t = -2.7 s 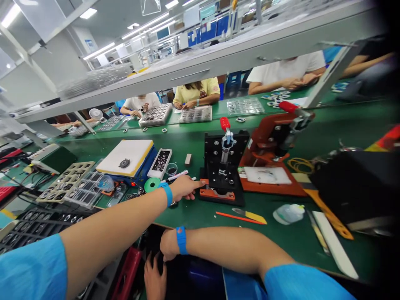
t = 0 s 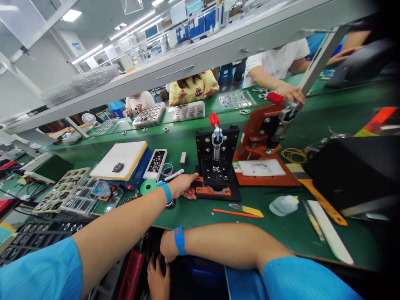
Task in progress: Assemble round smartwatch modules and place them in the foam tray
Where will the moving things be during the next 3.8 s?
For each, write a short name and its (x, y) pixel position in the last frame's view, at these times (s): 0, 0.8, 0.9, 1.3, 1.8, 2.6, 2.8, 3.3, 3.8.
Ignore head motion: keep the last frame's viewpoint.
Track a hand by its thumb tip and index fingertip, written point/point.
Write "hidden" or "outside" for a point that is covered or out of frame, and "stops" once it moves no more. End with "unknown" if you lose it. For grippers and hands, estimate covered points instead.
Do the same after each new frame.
left hand: (197, 173)/(199, 186) (195, 173)/(198, 186) (195, 173)/(198, 186) (197, 171)/(198, 187) (195, 169)/(199, 188) (196, 170)/(198, 187) (195, 175)/(197, 184) (186, 243)/(185, 232) (192, 239)/(192, 244)
right hand: (153, 273)/(146, 261) (154, 268)/(155, 269) (157, 272)/(159, 273) (226, 220)/(226, 234) (230, 211)/(232, 229) (230, 208)/(235, 227) (231, 207)/(236, 228) (238, 204)/(239, 223) (231, 208)/(241, 229)

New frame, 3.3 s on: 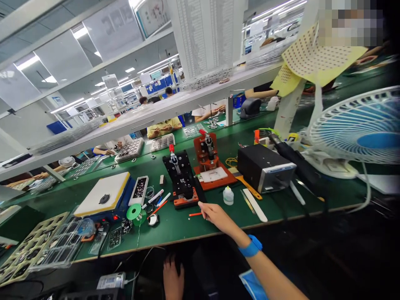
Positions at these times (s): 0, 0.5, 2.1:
left hand: (179, 268)/(176, 256) (183, 259)/(184, 267) (194, 223)/(199, 224)

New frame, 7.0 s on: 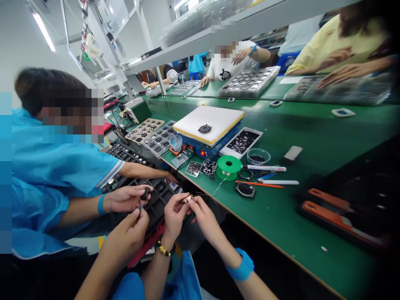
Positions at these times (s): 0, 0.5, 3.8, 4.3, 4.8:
round black smartwatch module with gold rim: (188, 199) (186, 201) hidden (266, 242) (284, 267)
left hand: (144, 213)/(148, 212) (191, 204)/(195, 199) unknown

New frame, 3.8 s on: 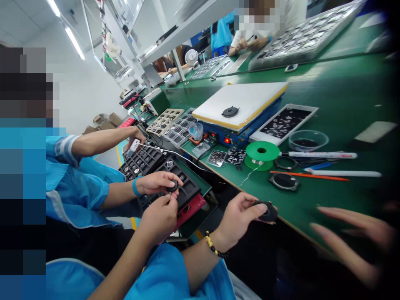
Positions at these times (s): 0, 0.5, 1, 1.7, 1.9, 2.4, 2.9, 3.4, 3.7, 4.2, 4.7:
round black smartwatch module with gold rim: hidden (306, 241) (333, 272) (346, 285) (346, 282) (353, 291) outside outside outside outside outside

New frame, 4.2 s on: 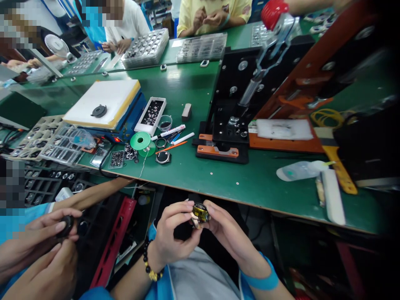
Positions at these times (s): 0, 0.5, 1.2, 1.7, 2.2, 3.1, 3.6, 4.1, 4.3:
round black smartwatch module with gold rim: (199, 214) (200, 217) (200, 219) (199, 218) (197, 219) (186, 218) (162, 205) hidden hidden
left hand: (195, 227)/(191, 216) (196, 228)/(194, 218) (197, 225)/(198, 211) (198, 222)/(196, 208) (203, 223)/(200, 206) (194, 232)/(188, 213) (161, 193)/(164, 196) (158, 176)/(161, 176) (159, 182)/(162, 183)
right hand: (205, 206)/(203, 217) (206, 208)/(205, 221) (205, 217)/(206, 219) (204, 219)/(206, 220) (203, 216)/(206, 223) (197, 220)/(192, 220) (194, 208)/(192, 211) (191, 189)/(191, 190) (190, 187)/(190, 189)

